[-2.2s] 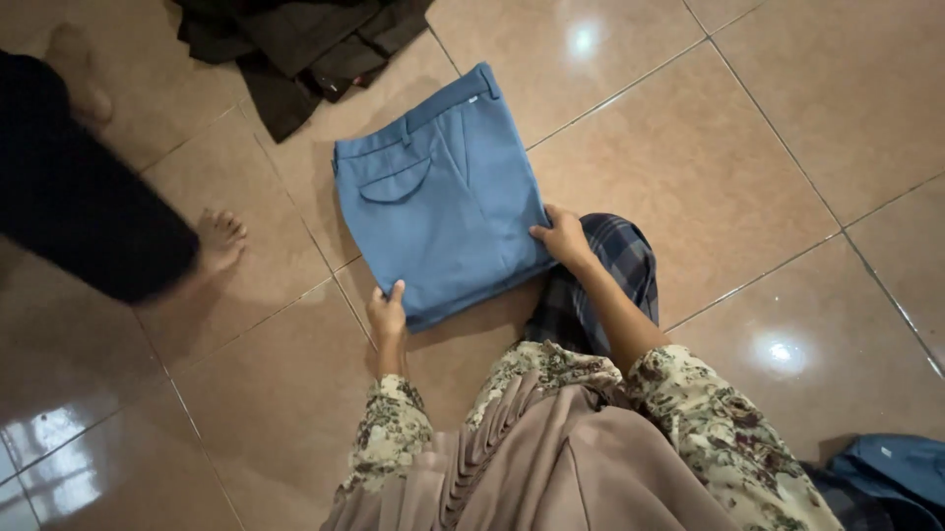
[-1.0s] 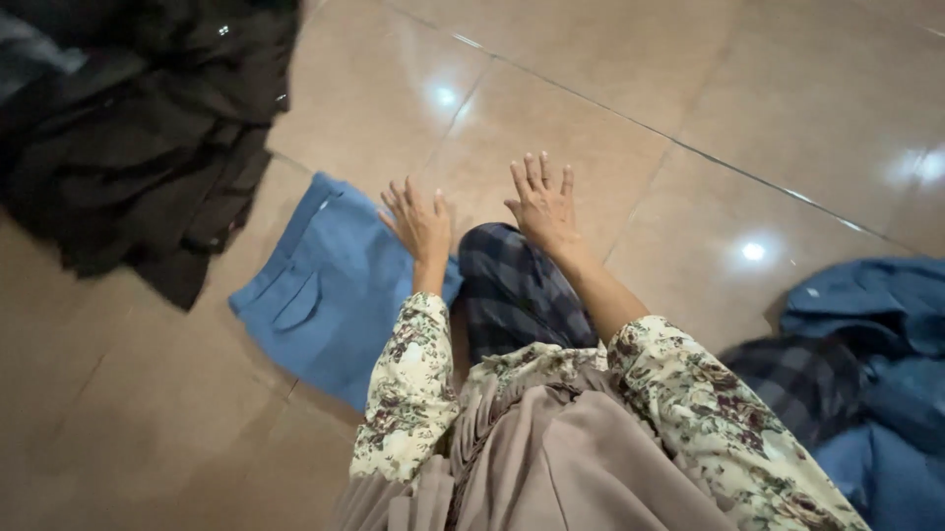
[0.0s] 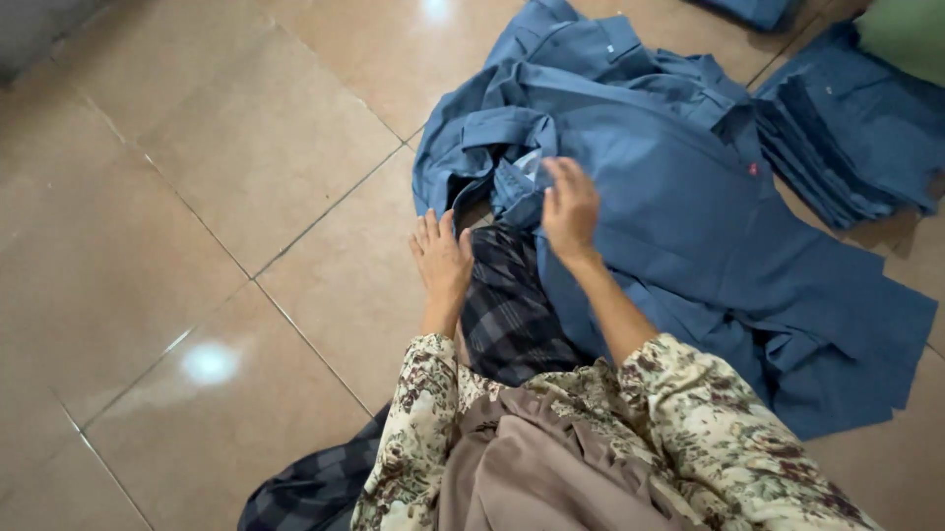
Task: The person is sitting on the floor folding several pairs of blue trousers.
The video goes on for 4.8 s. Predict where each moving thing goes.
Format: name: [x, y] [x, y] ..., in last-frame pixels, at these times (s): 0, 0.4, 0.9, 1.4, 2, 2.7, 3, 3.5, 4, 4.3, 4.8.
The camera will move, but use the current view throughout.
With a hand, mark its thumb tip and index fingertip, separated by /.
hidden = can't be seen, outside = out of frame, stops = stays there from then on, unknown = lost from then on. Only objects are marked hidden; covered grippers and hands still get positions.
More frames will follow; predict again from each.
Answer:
blue trousers: [650, 199] [669, 186] [660, 175] [604, 138] [469, 206] [519, 228] [429, 235] [294, 337] [305, 324] [240, 401] [252, 388]
left hand: [469, 233]/[450, 212] [453, 238]/[443, 226] [445, 250]/[432, 242] [307, 216]/[289, 166] [256, 312]/[265, 304] [258, 301]/[216, 317] [129, 353]/[100, 397] outside [182, 487]/outside outside [339, 403]/[314, 387]
right hand: [548, 192]/[545, 160] [568, 206]/[591, 156] [575, 170]/[584, 162] outside [227, 117]/[206, 102] [346, 337]/[313, 309] [383, 322]/[340, 303] [362, 346]/[329, 340] [376, 335]/[335, 328] [401, 338]/[361, 332] [445, 215]/[455, 190]

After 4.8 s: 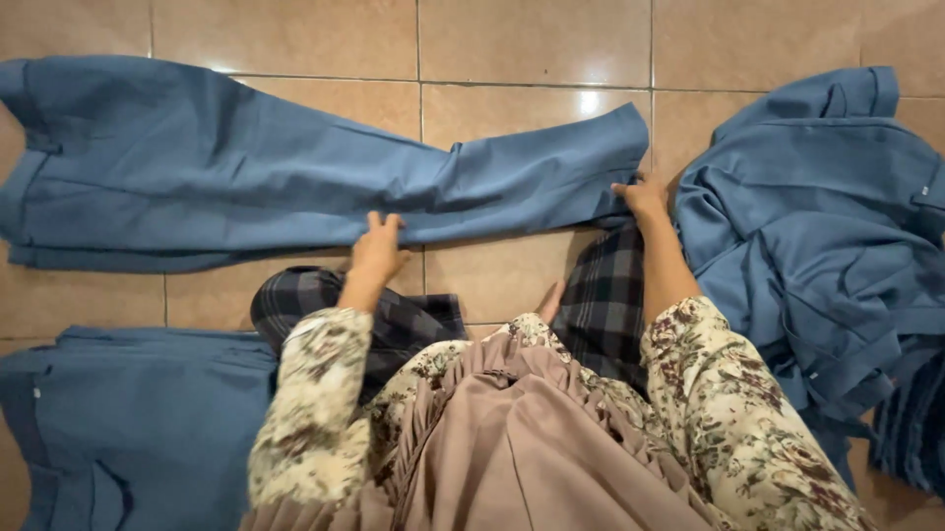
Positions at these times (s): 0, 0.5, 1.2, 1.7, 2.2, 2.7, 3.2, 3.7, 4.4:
blue trousers: [317, 177] [326, 170] [342, 175] [346, 165] [338, 164] [343, 174] [336, 184] [365, 109] [431, 171]
left hand: [406, 257]/[398, 227] [357, 178]/[360, 169] [433, 229]/[429, 205] [406, 200]/[394, 176] [392, 211]/[399, 218] [390, 227]/[388, 217] [316, 186]/[293, 179] [363, 122]/[358, 123] [543, 258]/[555, 206]
right hand: [611, 186]/[634, 173] [641, 121]/[653, 125] [673, 53]/[662, 29] [659, 125]/[650, 103] [625, 155]/[612, 126] [664, 146]/[653, 127] [692, 110]/[688, 96] [756, 6]/[745, 9] [717, 100]/[780, 62]

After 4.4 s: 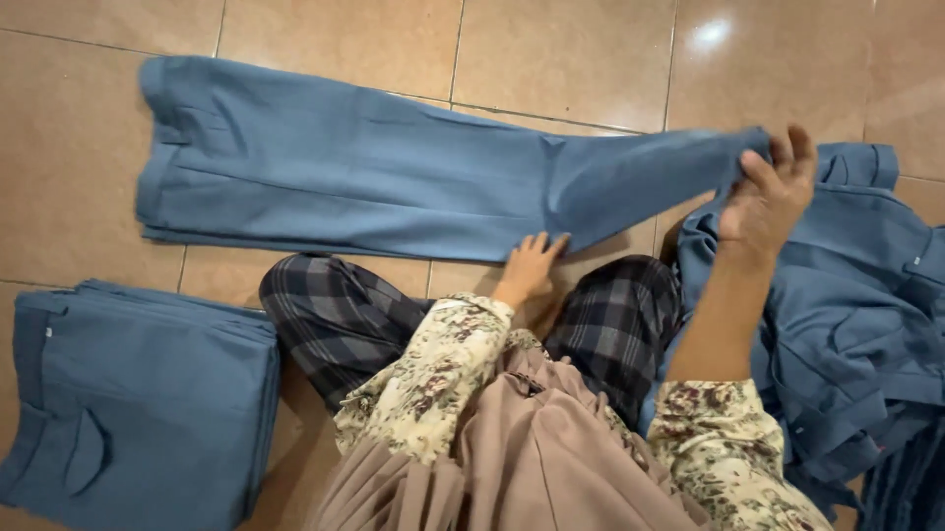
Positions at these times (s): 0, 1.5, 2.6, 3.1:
blue trousers: [450, 184] [566, 183] [484, 197] [399, 214]
left hand: [547, 281]/[566, 232] [499, 223]/[507, 205] [426, 232]/[407, 242] [425, 184]/[391, 148]
right hand: [735, 151]/[798, 123] [742, 154]/[750, 129] [511, 294]/[506, 241] [475, 296]/[472, 277]

